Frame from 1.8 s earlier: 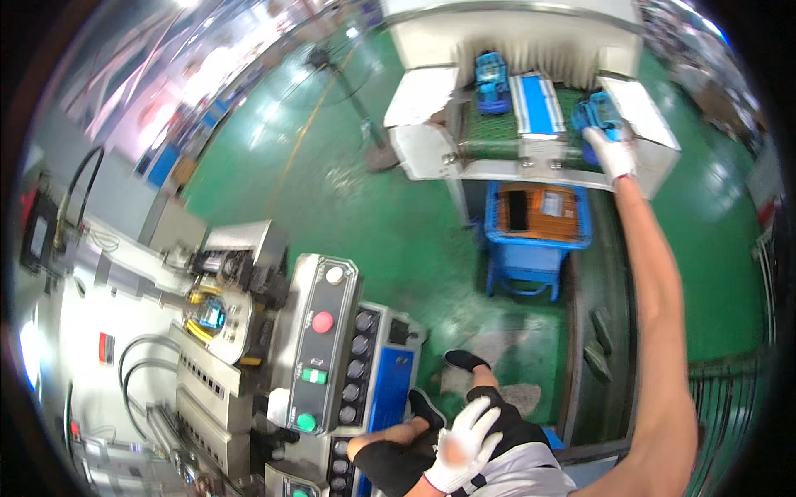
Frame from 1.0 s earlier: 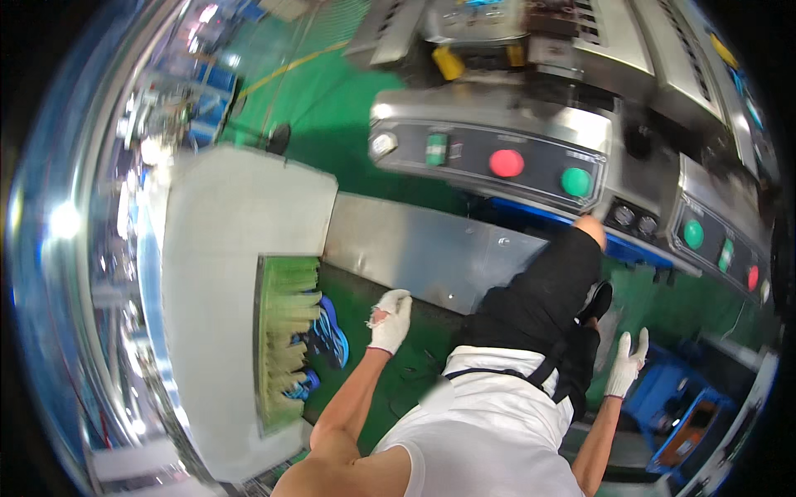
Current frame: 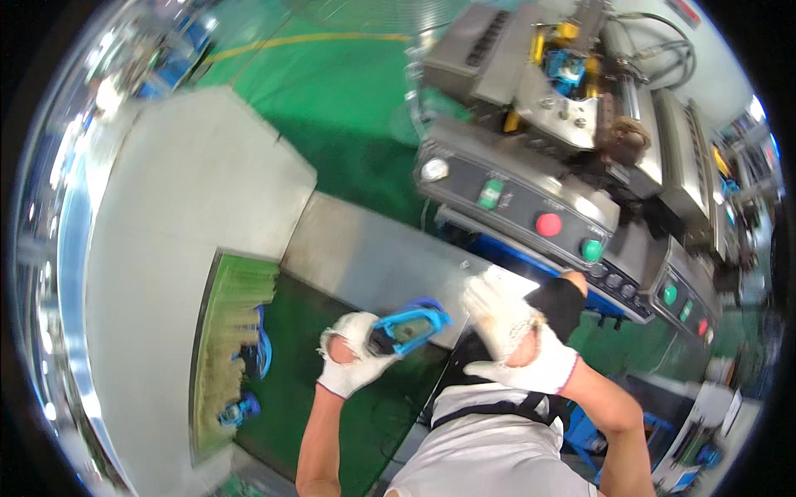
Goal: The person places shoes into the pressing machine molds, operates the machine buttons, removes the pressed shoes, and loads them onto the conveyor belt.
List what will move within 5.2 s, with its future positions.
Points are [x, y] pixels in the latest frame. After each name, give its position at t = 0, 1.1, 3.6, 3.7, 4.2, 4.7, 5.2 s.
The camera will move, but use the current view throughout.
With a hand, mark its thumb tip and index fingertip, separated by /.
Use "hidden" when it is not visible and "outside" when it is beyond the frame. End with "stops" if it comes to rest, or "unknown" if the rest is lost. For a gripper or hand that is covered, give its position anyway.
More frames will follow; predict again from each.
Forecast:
black and blue sneaker: [566, 71] [554, 60] [674, 366] [681, 377] [716, 453] [721, 446] [721, 446]
black and blue sneaker: [400, 329] [667, 299] [589, 46] stops
left hand: [401, 349]/[384, 335] [569, 47]/[553, 25] [679, 351]/[682, 345] [683, 366]/[695, 361] [654, 409]/[669, 400] [502, 318]/[500, 305] [306, 384]/[301, 385]
right hand: [476, 363]/[470, 301] [664, 360]/[622, 363] [625, 381]/[664, 360] [635, 387]/[672, 376] [720, 439]/[708, 449] [714, 397]/[712, 412] [588, 319]/[602, 303]

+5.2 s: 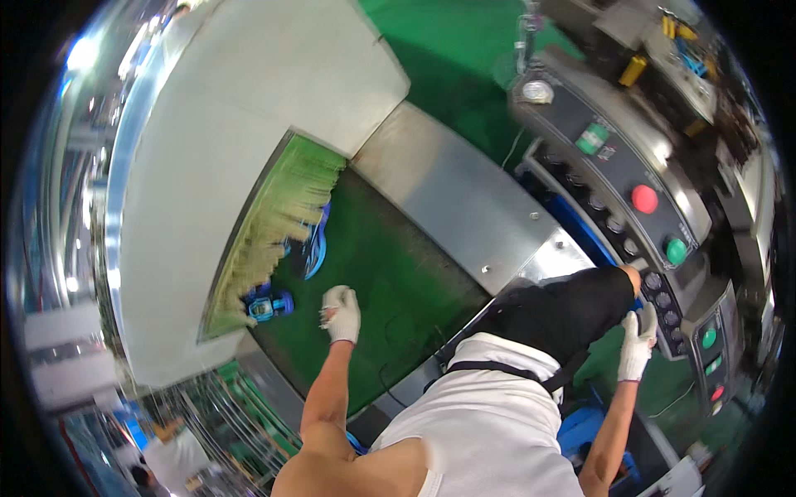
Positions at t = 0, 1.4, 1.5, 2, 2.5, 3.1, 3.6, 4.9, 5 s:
black and blue sneaker: hidden hidden hidden hidden [769, 247] [730, 337] [660, 291] [665, 493] outside
black and blue sneaker: [267, 304] [535, 228] [626, 250] [655, 403] [618, 377] hidden hidden hidden hidden
left hand: [345, 294]/[339, 295] [564, 256]/[567, 252] [652, 297]/[660, 288] unknown
right hand: [632, 315]/[648, 305] [578, 284]/[592, 267] [631, 294]/[640, 280] [646, 423]/[638, 418] [614, 401]/[609, 404] [745, 367]/[734, 375] [771, 233]/[771, 240] [644, 466]/[643, 495] outside

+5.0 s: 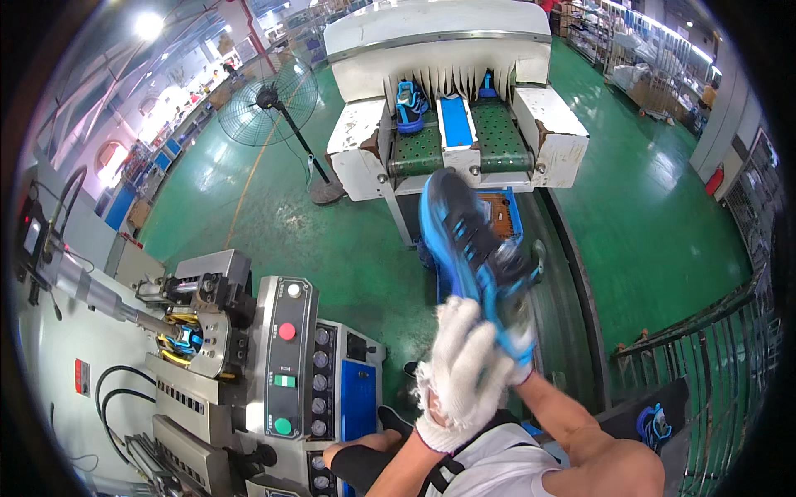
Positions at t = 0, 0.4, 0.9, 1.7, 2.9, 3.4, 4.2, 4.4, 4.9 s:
black and blue sneaker: [479, 261] [503, 112] hidden hidden hidden hidden hidden hidden hidden
left hand: [492, 367]/[487, 336] [427, 416]/[418, 400] [404, 496]/[395, 493] outside outside outside outside outside outside
right hand: [475, 327]/[495, 290] [488, 127]/[516, 116] [497, 240]/[504, 224] [391, 468]/[373, 459] outside/[338, 492] outside/[341, 483] outside outside outside

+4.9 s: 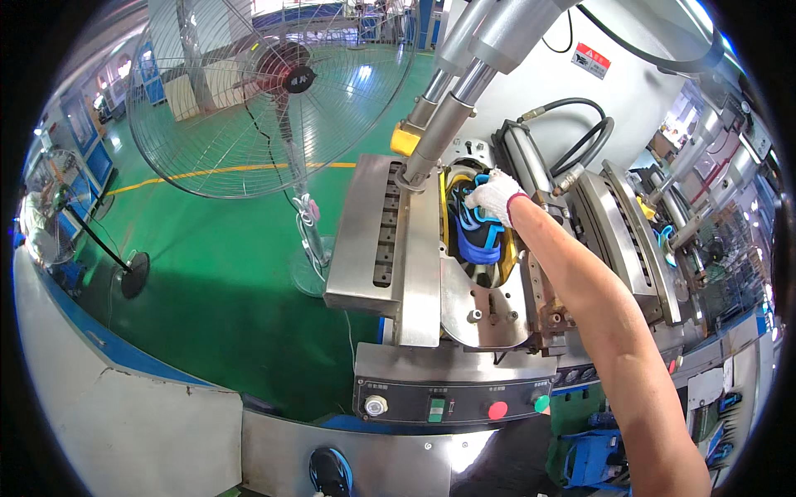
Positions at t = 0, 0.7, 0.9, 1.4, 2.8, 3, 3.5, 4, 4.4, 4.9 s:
black and blue sneaker: [331, 476] [337, 480] [340, 494] [434, 494] [734, 408] hidden hidden hidden [726, 398] [726, 398]
black and blue sneaker: [478, 224] [474, 230] [513, 182] stops
left hand: outside/[330, 496] [355, 494]/[329, 488] outside/[336, 489] [393, 473]/[401, 476] [582, 462]/[580, 447] [532, 481]/[529, 467] outside unknown
right hand: [467, 201]/[476, 196] [452, 194]/[471, 191] [517, 362]/[527, 290] outside/[537, 449] [724, 403]/[724, 414] [698, 413]/[703, 415] [572, 442]/[573, 422] [567, 430]/[566, 409] [571, 452]/[575, 428] outside/[498, 496]

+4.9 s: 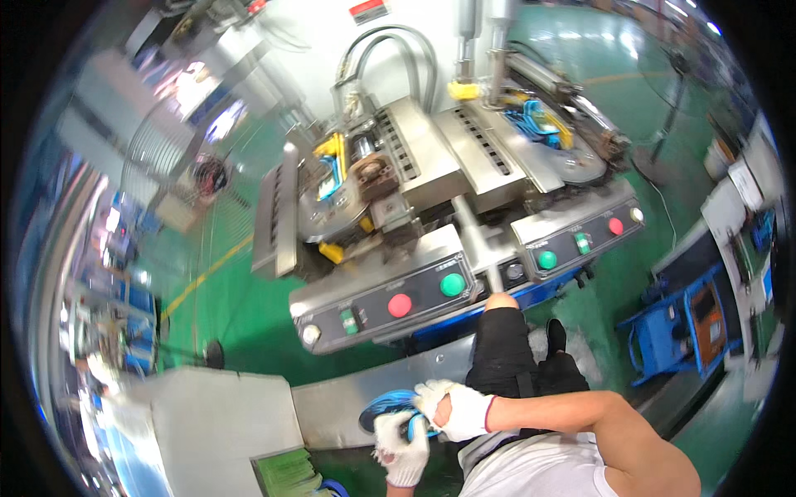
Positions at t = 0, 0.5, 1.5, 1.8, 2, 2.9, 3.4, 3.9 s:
black and blue sneaker: [535, 123] [535, 123] [573, 159] [520, 335] [504, 344] [503, 349] [629, 311] hidden
black and blue sneaker: [398, 414] [627, 286] [638, 245] [589, 116] [539, 109] [537, 99] stops
left hand: [416, 421]/[407, 418] [555, 148]/[539, 120] [554, 140]/[555, 127] [512, 331]/[527, 319] [493, 360]/[510, 346] [512, 349]/[526, 340] [654, 318]/[666, 302] [655, 348]/[670, 330]
right hand: [439, 421]/[426, 400] [626, 318]/[620, 294] [638, 280]/[644, 267] [594, 128]/[603, 134] [536, 106]/[543, 104] [516, 261]/[525, 223] [608, 378]/[658, 330] unknown

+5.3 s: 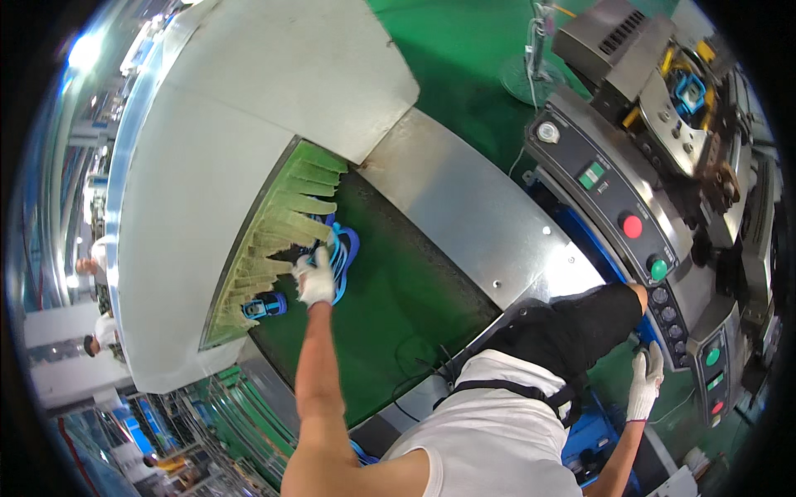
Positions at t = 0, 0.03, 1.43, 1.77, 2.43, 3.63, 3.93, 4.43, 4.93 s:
black and blue sneaker: [688, 94] [688, 94] [674, 75] [692, 56] [445, 201] [463, 200] [554, 243] [658, 414] outside
black and blue sneaker: [330, 258] [323, 261] [664, 343] [666, 333] [705, 99] [694, 71] [694, 71] [694, 71] hidden
left hand: [304, 259]/[301, 267] [305, 259]/[300, 266] [688, 78]/[673, 43] [695, 47]/[679, 16] [452, 212]/[439, 186] [470, 201]/[468, 189] [568, 219]/[565, 212] [676, 458]/[704, 450] [654, 411]/[672, 407]
right hand: [640, 356]/[651, 343] [639, 349]/[650, 335] [658, 379]/[666, 349] [648, 381]/[664, 356] [717, 104]/[714, 95] [632, 243]/[670, 214] [602, 321]/[643, 267] [630, 455]/[653, 434] outside

